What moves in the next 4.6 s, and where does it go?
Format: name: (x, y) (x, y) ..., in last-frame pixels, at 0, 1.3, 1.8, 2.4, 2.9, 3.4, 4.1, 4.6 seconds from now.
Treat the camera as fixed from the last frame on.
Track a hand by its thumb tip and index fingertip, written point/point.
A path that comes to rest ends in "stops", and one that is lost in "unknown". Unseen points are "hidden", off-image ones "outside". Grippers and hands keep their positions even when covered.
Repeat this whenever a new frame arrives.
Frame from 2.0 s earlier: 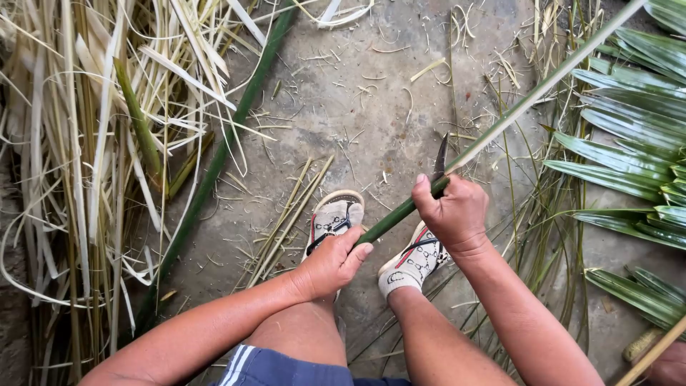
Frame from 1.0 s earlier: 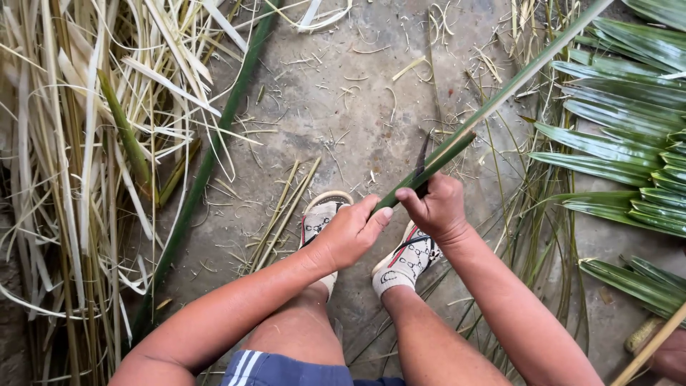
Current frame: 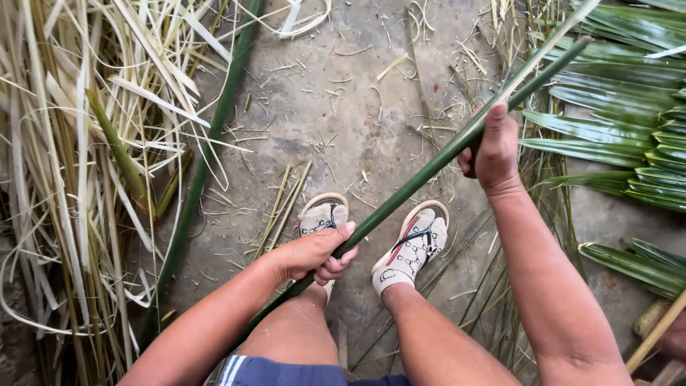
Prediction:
knife with wooden handle: (473, 159) (491, 197) (481, 185) (454, 211) (537, 195) (548, 176) (485, 171) (523, 167)
long palm stalk: (434, 166) (472, 185) (490, 162) (488, 173) (494, 198) (513, 173) (513, 165) (524, 170)
left hand: (351, 221)/(344, 259) (353, 243)/(356, 264) (363, 240)/(353, 268) (385, 233)/(373, 264) (369, 256)/(364, 272) (363, 256)/(354, 264) (381, 243)/(369, 253) (399, 255)/(399, 225)
right hand: (510, 103)/(469, 139) (552, 153)/(489, 169) (517, 148)/(477, 167) (483, 178)/(443, 192) (606, 154)/(545, 168) (601, 136)/(556, 153) (492, 169)/(467, 206) (505, 170)/(495, 193)

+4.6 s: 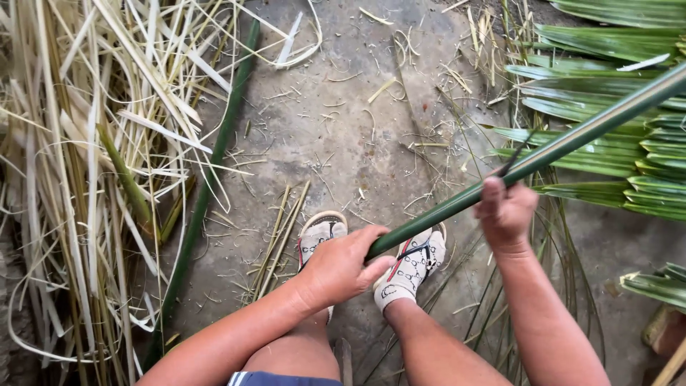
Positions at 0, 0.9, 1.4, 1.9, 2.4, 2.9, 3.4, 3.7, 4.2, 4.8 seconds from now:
knife with wooden handle: (504, 172) (529, 154) (500, 168) (473, 180) (456, 197) (417, 219) (387, 234) (381, 229) (421, 207) (400, 227)
long palm stalk: (504, 175) (471, 177) (478, 175) (464, 178) (464, 182) (467, 184) (466, 185) (463, 180) (445, 191) (472, 185)
left hand: (389, 263)/(388, 234) (316, 262)/(304, 254) (322, 268)/(307, 259) (330, 263)/(313, 255) (328, 262)/(311, 260) (337, 257)/(315, 261) (345, 256)/(319, 260) (344, 254)/(320, 255) (293, 268)/(277, 246) (314, 270)/(294, 257)
right hand: (487, 176)/(480, 198) (507, 179)/(515, 163) (486, 201)/(496, 198) (462, 211)/(469, 209) (446, 229)/(454, 226) (412, 254)/(418, 249) (387, 269)/(393, 263) (398, 256)/(402, 242) (407, 243)/(414, 237) (403, 261)/(406, 255)

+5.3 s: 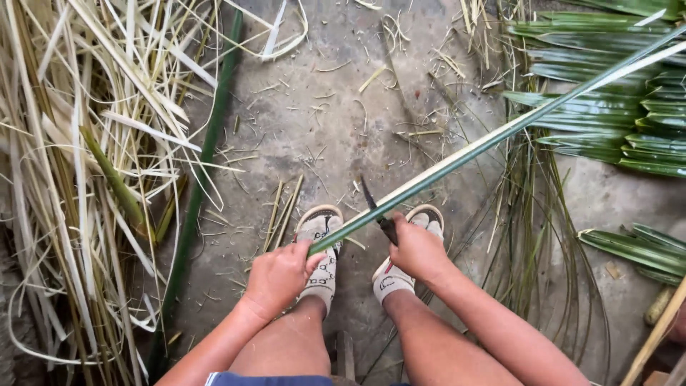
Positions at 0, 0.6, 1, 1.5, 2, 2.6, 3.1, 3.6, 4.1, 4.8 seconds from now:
knife with wooden handle: (381, 218) (377, 221) (331, 275) (442, 194) (434, 176) (404, 203) (416, 208) (406, 213) (406, 217) (456, 205)
long palm stalk: (472, 151) (482, 143) (472, 133) (490, 139) (472, 140) (472, 140) (472, 140) (465, 148) (491, 134) (490, 154)
split palm stalk strip: hidden (482, 117) (477, 105) (447, 137) (450, 152) (393, 116) (73, 155) (61, 162) stops
left hand: (322, 257)/(306, 244) (314, 227)/(306, 230) (330, 211)/(322, 208) (250, 284)/(248, 283) (239, 300)/(245, 297) (276, 253)/(276, 247) (45, 320)/(28, 325) (278, 238)/(272, 213) (276, 232)/(270, 217) (281, 256)/(281, 248)
right hand: (396, 242)/(397, 222) (389, 246)/(398, 238) (342, 298)/(349, 282) (436, 188)/(421, 161) (412, 179)/(414, 174) (380, 220)/(382, 212) (394, 226)/(396, 217) (396, 223)/(392, 221) (400, 226)/(401, 216) (459, 199)/(441, 210)

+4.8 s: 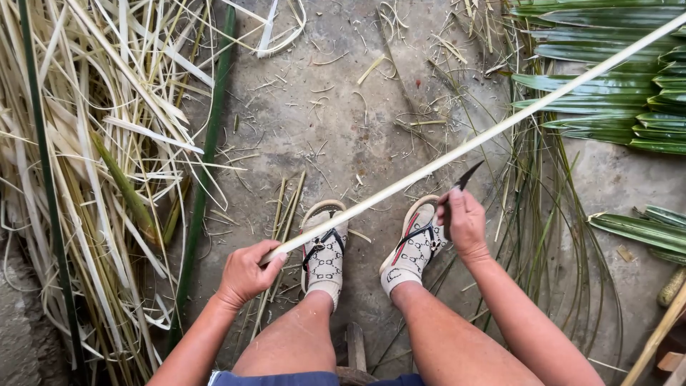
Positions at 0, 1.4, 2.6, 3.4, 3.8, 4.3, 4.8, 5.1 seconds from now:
knife with wooden handle: (454, 195) (505, 132) (503, 185) (468, 245) (473, 230) (481, 211) (470, 250) (459, 300)
long palm stalk: (472, 144) (472, 147) (490, 180) (486, 187) (473, 182) (481, 186) (487, 196) (481, 196)
left hand: (281, 258)/(281, 250) (404, 239)/(403, 220) (554, 102)/(577, 109) (554, 90)/(572, 91) (532, 85)/(546, 83) (548, 87)/(571, 83) (550, 97)/(572, 89) (541, 94)/(558, 92)
right hand: (457, 188)/(440, 201) (481, 129)/(484, 119) (515, 187)/(512, 214) (479, 243)/(467, 244) (438, 330)/(426, 297) (491, 206)/(495, 229) (477, 251)/(475, 260) (468, 295)/(463, 301)

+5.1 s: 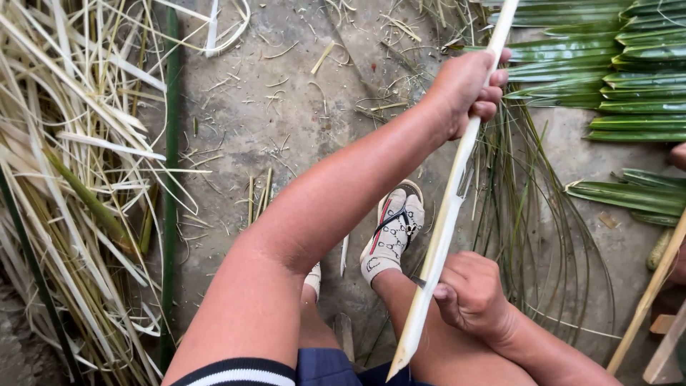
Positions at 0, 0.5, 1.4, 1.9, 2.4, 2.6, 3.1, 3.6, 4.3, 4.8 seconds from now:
knife with wooden handle: (427, 285) (410, 336) (412, 257) (429, 308) (434, 218) (425, 276) (451, 222) (453, 204) (442, 194) (406, 214)
long palm stalk: (457, 172) (432, 163) (450, 167) (441, 165) (450, 167) (449, 167) (439, 152) (469, 140) (434, 101) (424, 104)
left hand: (495, 58)/(513, 54) (474, 32)/(495, 28) (498, 47)/(524, 42) (482, 26)/(504, 21) (503, 49)/(533, 45) (504, 52)/(533, 46) (482, 55)/(512, 58) (390, 182)/(399, 169) (362, 221)/(369, 229) (358, 215)/(364, 231)
right hand: (433, 280)/(432, 285) (390, 365)/(437, 325) (412, 260)/(443, 264) (407, 365)/(426, 350) (439, 219)/(458, 233) (412, 273)/(444, 274) (424, 231)/(425, 208) (423, 201)/(421, 197) (437, 172)/(427, 172) (397, 188)/(390, 182)

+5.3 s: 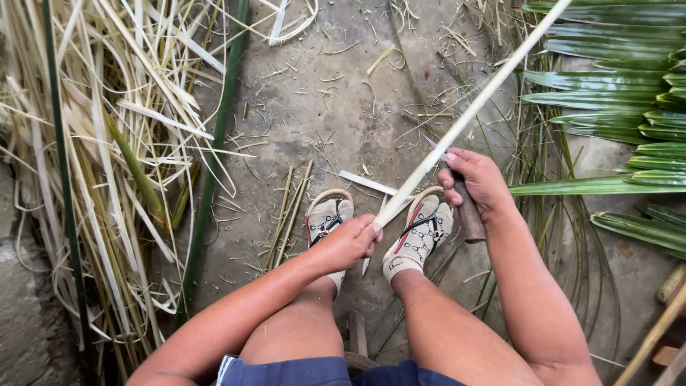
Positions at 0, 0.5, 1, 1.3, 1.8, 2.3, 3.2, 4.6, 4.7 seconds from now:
knife with wooden handle: (457, 184) (441, 171) (447, 168) (544, 159) (461, 197) (527, 157) (429, 222) (424, 221) (424, 218)
long palm stalk: (463, 122) (448, 112) (451, 111) (478, 120) (480, 124) (484, 141) (491, 131) (488, 118) (478, 118)
left hand: (376, 226)/(376, 241) (370, 226)/(367, 240) (357, 231)/(356, 246) (341, 254)/(340, 267) (337, 252)/(335, 268) (297, 256)/(290, 274) (363, 216)/(366, 215) (359, 225)/(355, 253) (353, 223)/(358, 243)
right hand: (449, 156)/(448, 152) (436, 147)/(437, 136) (438, 140)/(435, 133) (556, 106)/(544, 121) (453, 165)/(451, 167) (537, 117)/(530, 118) (418, 193)/(413, 196) (419, 188)/(415, 194) (418, 183)/(412, 186)

